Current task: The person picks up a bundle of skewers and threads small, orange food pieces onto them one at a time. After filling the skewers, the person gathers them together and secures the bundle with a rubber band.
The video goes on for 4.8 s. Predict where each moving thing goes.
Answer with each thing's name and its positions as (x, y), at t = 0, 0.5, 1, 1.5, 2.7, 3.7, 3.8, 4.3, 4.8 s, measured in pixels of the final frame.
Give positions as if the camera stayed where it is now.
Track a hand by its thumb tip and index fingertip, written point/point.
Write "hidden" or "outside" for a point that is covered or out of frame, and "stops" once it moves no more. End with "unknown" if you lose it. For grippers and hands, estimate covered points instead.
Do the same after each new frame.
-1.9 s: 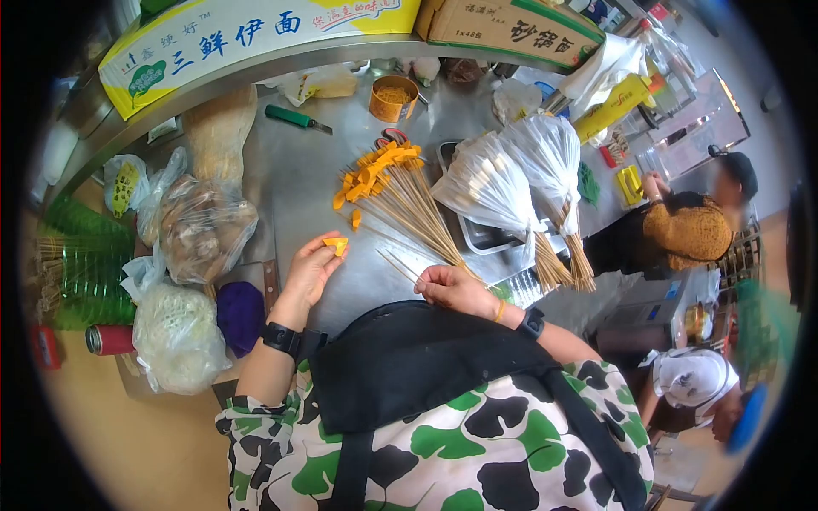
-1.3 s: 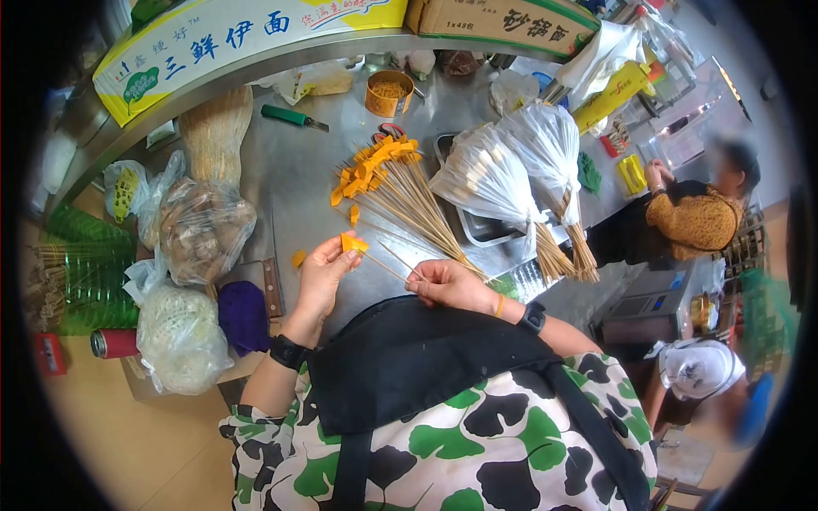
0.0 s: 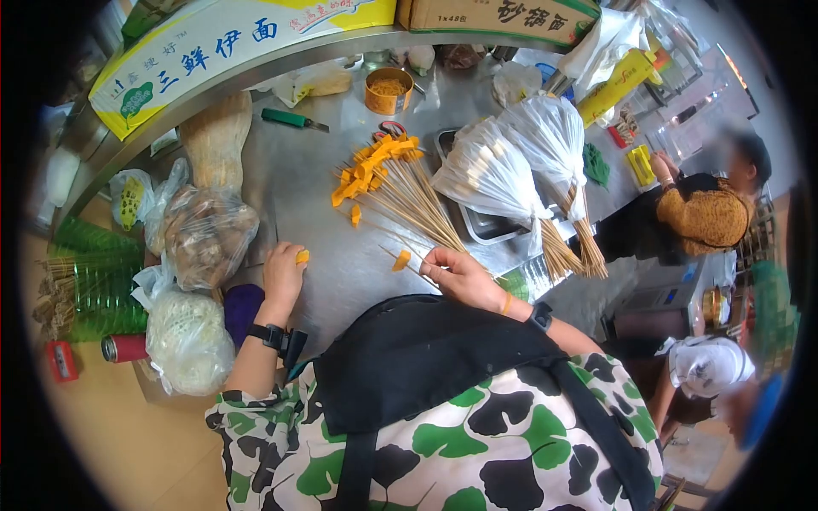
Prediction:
small bunch of bamboo skewers: (417, 262) (400, 265) (404, 266) (411, 267) (439, 245) (424, 192) (421, 188) (415, 193) (434, 203)
orange food piece: (401, 261) (428, 256) (429, 258) (430, 258) (434, 225) (374, 119) (367, 111) (361, 123) (386, 124)
orange food piece: (303, 257) (352, 239) (368, 241) (380, 250) (414, 221) (346, 89) (339, 85) (335, 109) (384, 121)
left hand: (303, 263)/(300, 248) (344, 245)/(350, 235) (368, 251)/(364, 233) (378, 261)/(378, 245) (381, 227)/(373, 197) (402, 145)/(413, 147) (397, 140)/(409, 143) (380, 155)/(385, 152) (423, 185)/(425, 184)
right hand: (425, 270)/(423, 278) (406, 277)/(400, 289) (409, 279)/(403, 289) (412, 281)/(409, 293) (462, 267)/(448, 254) (475, 249)/(455, 253) (476, 249)/(458, 257) (488, 242)/(477, 236) (482, 251)/(473, 256)

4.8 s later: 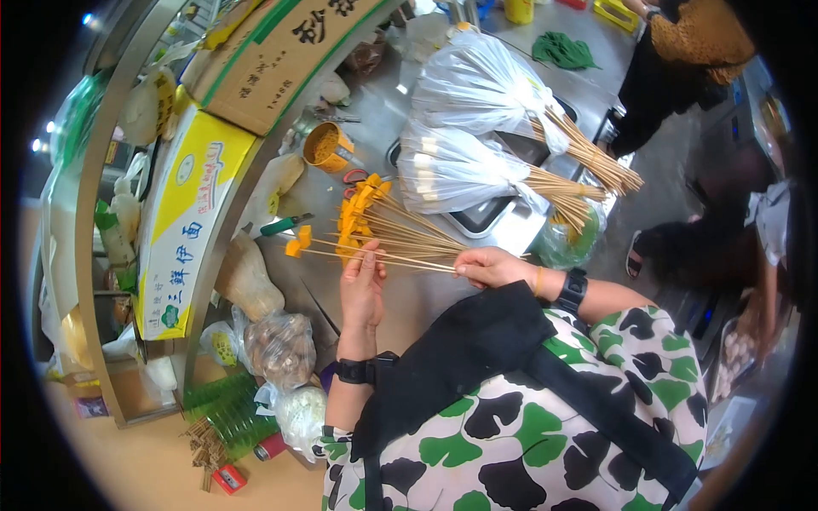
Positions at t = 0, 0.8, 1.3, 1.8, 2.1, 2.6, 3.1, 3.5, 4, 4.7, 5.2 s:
small bunch of bamboo skewers: (389, 259) (370, 239) (381, 227) (360, 224) (360, 258) (397, 247) (406, 250) (397, 265) (380, 242) (371, 235) (372, 232)
orange food piece: (304, 236) (251, 228) (301, 201) (273, 202) (275, 232) (317, 217) hidden hidden hidden hidden hidden
orange food piece: (293, 248) (240, 228) (291, 199) (263, 201) (265, 235) (301, 218) (317, 228) (303, 262) (272, 250) (270, 228) (274, 220)
single skewer with orange piece: hidden (438, 263) (465, 287) (458, 280) (465, 214) (394, 242) (405, 247) (393, 263) (375, 242) (368, 236) (371, 233)
left hand: (369, 253)/(376, 243) (349, 231)/(351, 230) (392, 226)/(395, 227) (365, 221)/(366, 219) (362, 256)/(366, 251) (413, 249)/(416, 244) (435, 271)/(437, 254) (417, 275)/(424, 266) (372, 245)/(386, 238) (359, 239)/(370, 233) (365, 233)/(374, 231)
right hand: (459, 271)/(456, 278) (498, 254)/(498, 251) (509, 261)/(509, 249) (524, 257)/(524, 252) (552, 238)/(551, 236) (460, 264)/(461, 273) (462, 266)/(462, 277) (465, 275)/(463, 285) (513, 250)/(505, 250) (518, 270)/(516, 252) (514, 268)/(508, 253)

